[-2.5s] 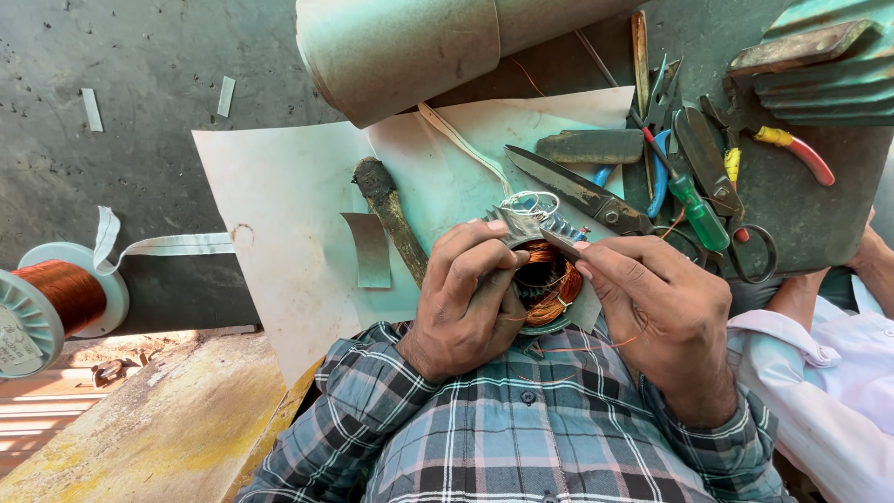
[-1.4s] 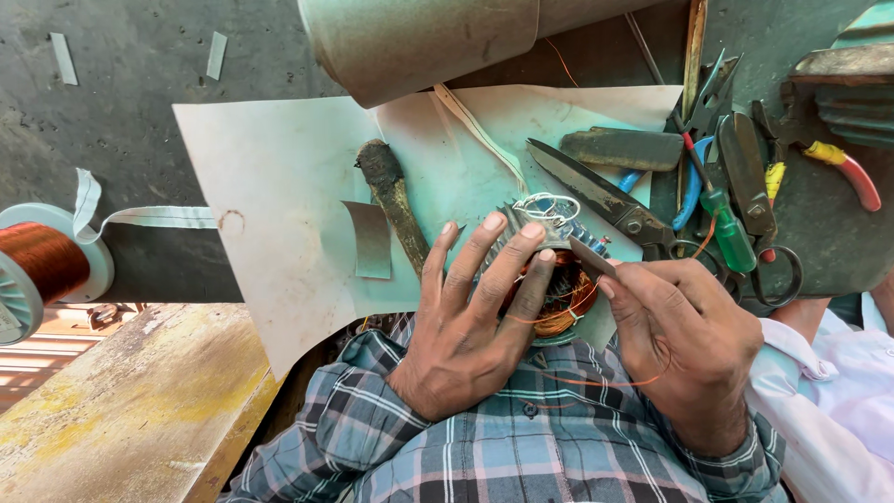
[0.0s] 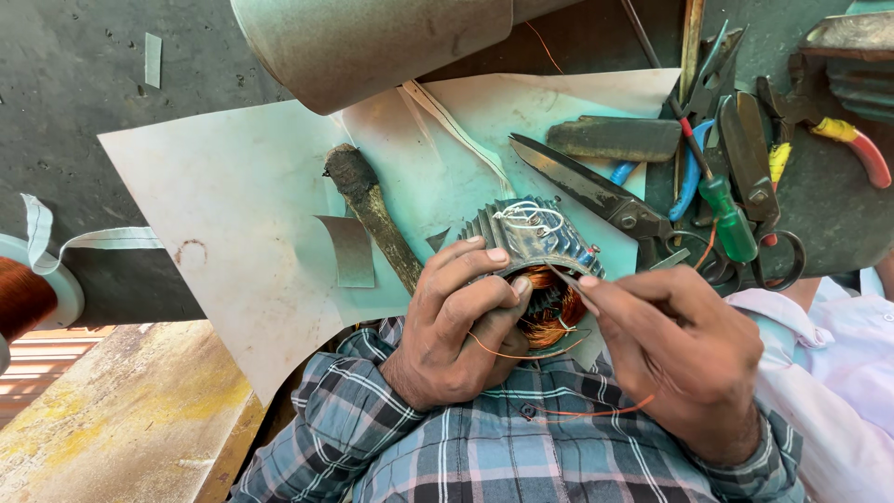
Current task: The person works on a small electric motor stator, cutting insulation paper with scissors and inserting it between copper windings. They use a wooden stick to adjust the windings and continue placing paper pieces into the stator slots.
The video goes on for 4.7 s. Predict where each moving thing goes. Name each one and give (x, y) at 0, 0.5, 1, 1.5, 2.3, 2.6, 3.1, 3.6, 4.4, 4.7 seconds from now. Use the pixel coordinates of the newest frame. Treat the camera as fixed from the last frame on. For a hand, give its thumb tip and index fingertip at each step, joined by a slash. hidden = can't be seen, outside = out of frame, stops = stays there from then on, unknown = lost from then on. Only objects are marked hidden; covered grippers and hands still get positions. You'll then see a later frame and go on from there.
small motor stator with copper windings: (538, 277) (533, 278) (531, 269) (534, 276) (537, 295) (528, 283) (517, 272) (516, 272) (520, 275) (534, 286)
grey insulation paper strip: (570, 284) (572, 272) (555, 281) (586, 262) (566, 253) (580, 273) (586, 300) (584, 297) (559, 301) (678, 300)
left hand: (520, 312)/(528, 287) (518, 317)/(526, 291) (518, 325)/(519, 300) (509, 320)/(510, 277) (508, 314)/(502, 283) (505, 322)/(510, 318) (513, 339)/(511, 337) (510, 342)/(506, 337) (508, 328)/(505, 324) (515, 317)/(510, 304)
right hand: (599, 302)/(595, 276) (589, 280)/(605, 264) (597, 291)/(580, 270) (586, 269)/(603, 255) (591, 275)/(604, 261) (587, 285)/(608, 276) (587, 285)/(591, 280) (587, 285)/(592, 283) (594, 287)/(567, 279) (703, 300)/(727, 295)

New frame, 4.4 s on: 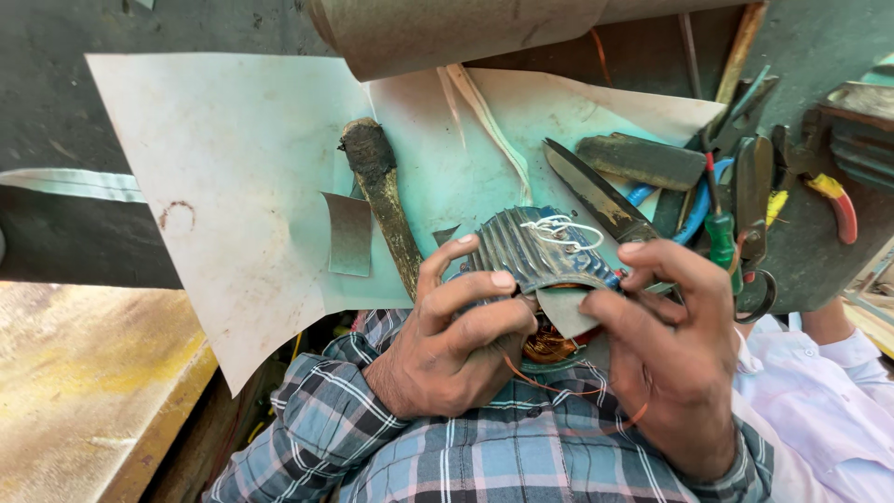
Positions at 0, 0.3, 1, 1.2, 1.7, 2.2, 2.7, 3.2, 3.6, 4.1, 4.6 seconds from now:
small motor stator with copper windings: (542, 282) (558, 296) (582, 286) (576, 288) (573, 286) (590, 283) (584, 297) (582, 298) (596, 300) (590, 307) (587, 294)
grey insulation paper strip: (570, 312) (706, 335) (741, 251) (713, 224) (663, 212) stops
flat wooden stick: (738, 63) (738, 63) (738, 63) (738, 63) (738, 63) (738, 63) (752, 53) (862, 54) outside outside (797, 390)
left hand: (519, 335)/(522, 332) (532, 326)/(533, 313) (540, 314)/(555, 279) (534, 311)/(555, 287) (536, 305)/(553, 290) (545, 303)/(571, 273) (539, 307)/(568, 274) (536, 304)/(569, 275) (548, 311)/(581, 278) (542, 313)/(575, 281) (546, 311)/(573, 287)
right hand: (617, 305)/(595, 294) (735, 335)/(760, 334) (722, 275)/(756, 258) (663, 319)/(721, 230) (694, 417)/(716, 265) (857, 239)/(884, 206) (738, 46)/(776, 38) outside outside outside (885, 458)/(814, 383)

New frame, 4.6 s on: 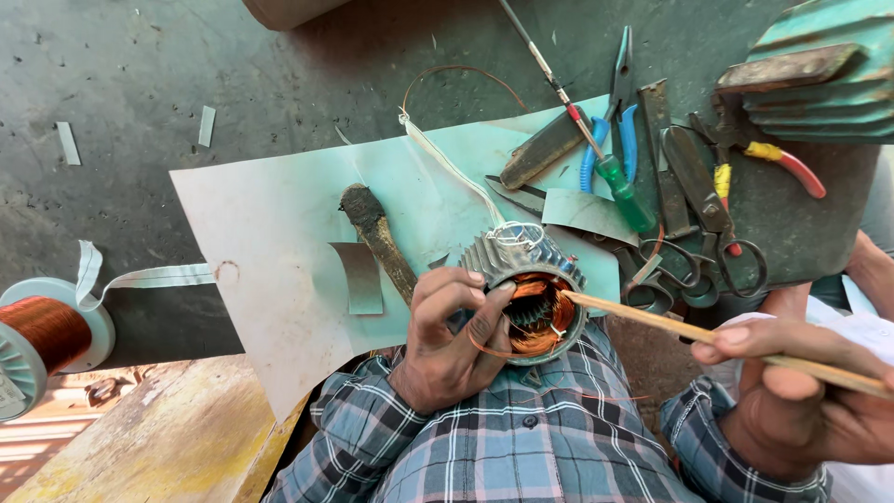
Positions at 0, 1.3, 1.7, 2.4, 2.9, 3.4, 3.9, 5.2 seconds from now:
flat wooden stick: (733, 344) (602, 406) (675, 394) (691, 404) (707, 407) (711, 385) (697, 363) (735, 168)
right hand: (804, 385)/(754, 336) (594, 452)/(596, 414) (695, 446)/(667, 398) (696, 417)/(707, 383) (718, 419)/(772, 416) (733, 406)/(780, 395) (714, 376)/(761, 364) (736, 206)/(748, 194)

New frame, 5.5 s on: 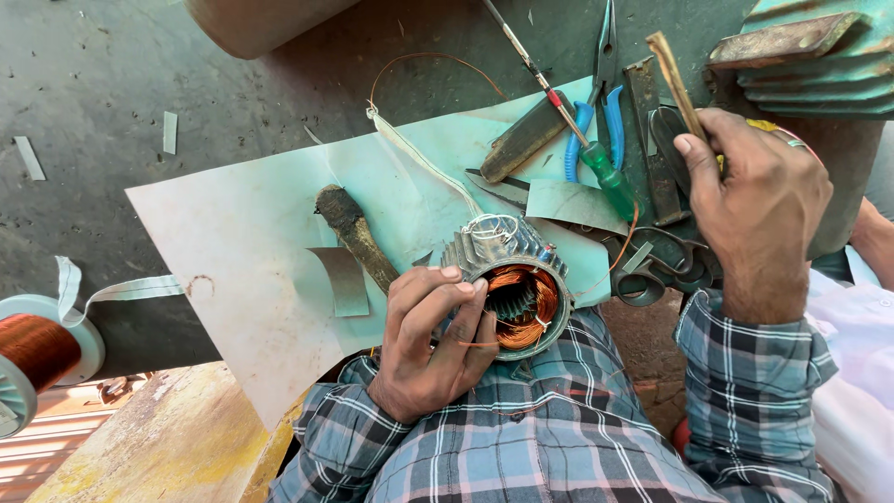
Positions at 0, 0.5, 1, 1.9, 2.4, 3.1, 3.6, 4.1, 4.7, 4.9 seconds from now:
small motor stator with copper windings: (508, 286) (500, 283) (503, 286) (517, 312) (517, 312) (530, 307) (522, 301) (514, 299) (510, 307) (510, 317)
grey insulation paper strip: (576, 205) (557, 203) (704, 186) (863, 339) (793, 288) (753, 304) (757, 301) (752, 290) (758, 288) (763, 290)
left hand: (489, 314)/(481, 284) (482, 308)/(490, 287) (462, 327)/(464, 303) (289, 412)/(253, 394) (450, 382)/(410, 338) (555, 328)/(561, 201) (537, 332)/(545, 222) (555, 360)/(513, 204) (522, 342)/(517, 195) (520, 341)/(515, 201)
right hand: (678, 139)/(701, 124) (567, 241)/(576, 199) (732, 215)/(743, 199) (876, 344)/(867, 294) (764, 321)/(787, 330) (711, 334)/(760, 330) (715, 325)/(762, 320) (715, 314)/(763, 311) (722, 319)/(767, 313) (728, 319)/(773, 312)

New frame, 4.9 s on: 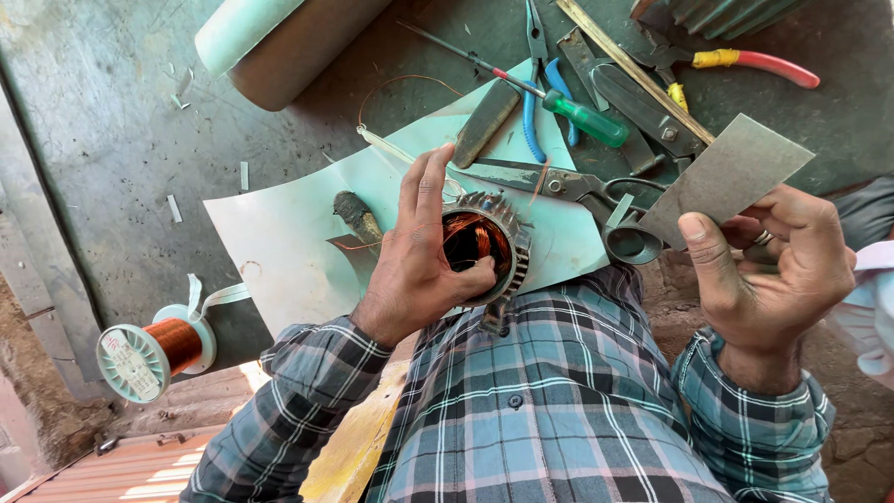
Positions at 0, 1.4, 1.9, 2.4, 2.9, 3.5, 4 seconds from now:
small motor stator with copper windings: (479, 249) (486, 249) (494, 250) (493, 253) (469, 268) (494, 268) (486, 261)
grey insulation paper strip: (726, 180) (574, 170) stops
left hand: (486, 265)/(443, 135) (531, 317)/(439, 245) (519, 308)/(453, 244) (526, 302)/(457, 238) (520, 309)/(449, 237) (526, 321)/(472, 251) (518, 314)/(473, 244)
right hand: (693, 216)/(747, 201) (543, 328)/(518, 179) (528, 316)/(533, 157) (531, 311)/(479, 210) (497, 267)/(456, 238) (534, 282)/(483, 232) (533, 260)/(487, 233)

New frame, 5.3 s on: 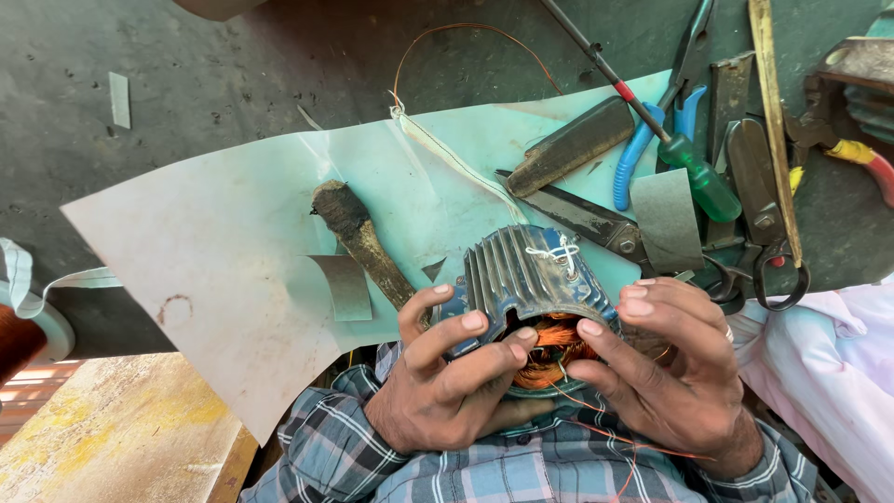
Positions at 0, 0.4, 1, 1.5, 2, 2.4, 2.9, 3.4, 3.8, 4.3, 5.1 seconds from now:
small motor stator with copper windings: (534, 310) (531, 308) (541, 308) (546, 310) (559, 315) (532, 316) (554, 322) (552, 325) (537, 320) (534, 311) (531, 308)
grey insulation paper strip: (666, 221) (666, 221) (666, 221) (666, 221) (666, 221) (666, 221) (762, 344) (685, 363) (651, 329) (623, 332) (593, 359)
left hand: (546, 412)/(522, 349) (542, 417)/(523, 359) (523, 385)/(539, 337) (531, 369)/(550, 359) (525, 378)/(553, 356) (502, 363)/(524, 334) (544, 392)/(544, 328) (559, 388)/(545, 318) (549, 382)/(541, 319) (546, 405)/(545, 331) (548, 373)/(544, 365)
right hand: (572, 370)/(588, 332) (560, 401)/(568, 360) (556, 397)/(568, 374) (567, 398)/(580, 374) (721, 353)/(740, 337) (698, 259)/(740, 239) (699, 346)/(737, 320) (633, 368)/(679, 332) (613, 347)/(646, 321) (622, 351)/(633, 322) (640, 355)/(624, 334)

